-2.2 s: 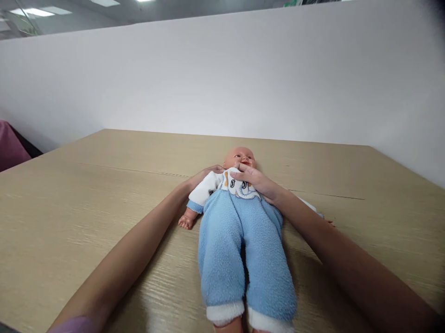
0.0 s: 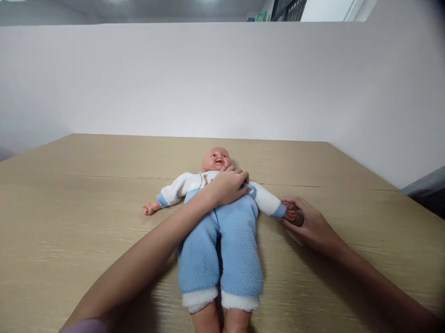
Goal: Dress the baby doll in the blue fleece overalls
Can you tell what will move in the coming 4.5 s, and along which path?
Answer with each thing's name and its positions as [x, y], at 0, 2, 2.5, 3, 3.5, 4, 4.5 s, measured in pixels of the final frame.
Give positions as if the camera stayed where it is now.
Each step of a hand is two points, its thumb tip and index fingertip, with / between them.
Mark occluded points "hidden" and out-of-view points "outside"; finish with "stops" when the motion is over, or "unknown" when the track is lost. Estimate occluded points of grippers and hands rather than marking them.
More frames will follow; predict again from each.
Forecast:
left hand: [249, 189]/[246, 184] [235, 171]/[235, 168] [231, 170]/[233, 166] [232, 171]/[235, 168] [234, 175]/[233, 172] [235, 174]/[232, 172] [250, 184]/[246, 181]

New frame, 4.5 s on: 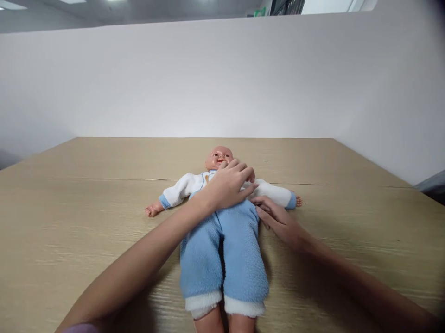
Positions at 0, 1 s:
right hand: [256, 206]/[252, 204] [276, 207]/[279, 194]

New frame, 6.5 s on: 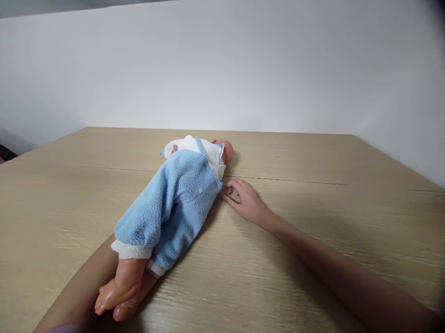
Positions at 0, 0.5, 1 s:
right hand: [226, 197]/[226, 194] [265, 223]/[263, 226] [270, 226]/[269, 228]

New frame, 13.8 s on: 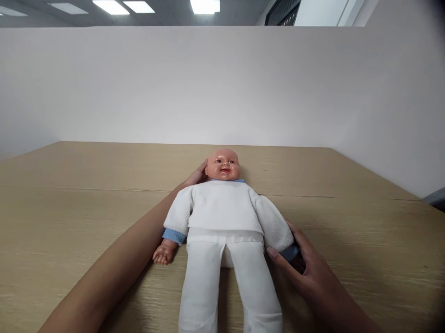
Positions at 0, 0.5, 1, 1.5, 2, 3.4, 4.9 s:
left hand: [210, 158]/[225, 165] [210, 158]/[226, 165] [212, 160]/[225, 167] [213, 160]/[226, 166] [214, 160]/[225, 168] [214, 161]/[217, 166] outside
right hand: [270, 246]/[275, 220] [269, 247]/[272, 223] [267, 247]/[269, 224] stops

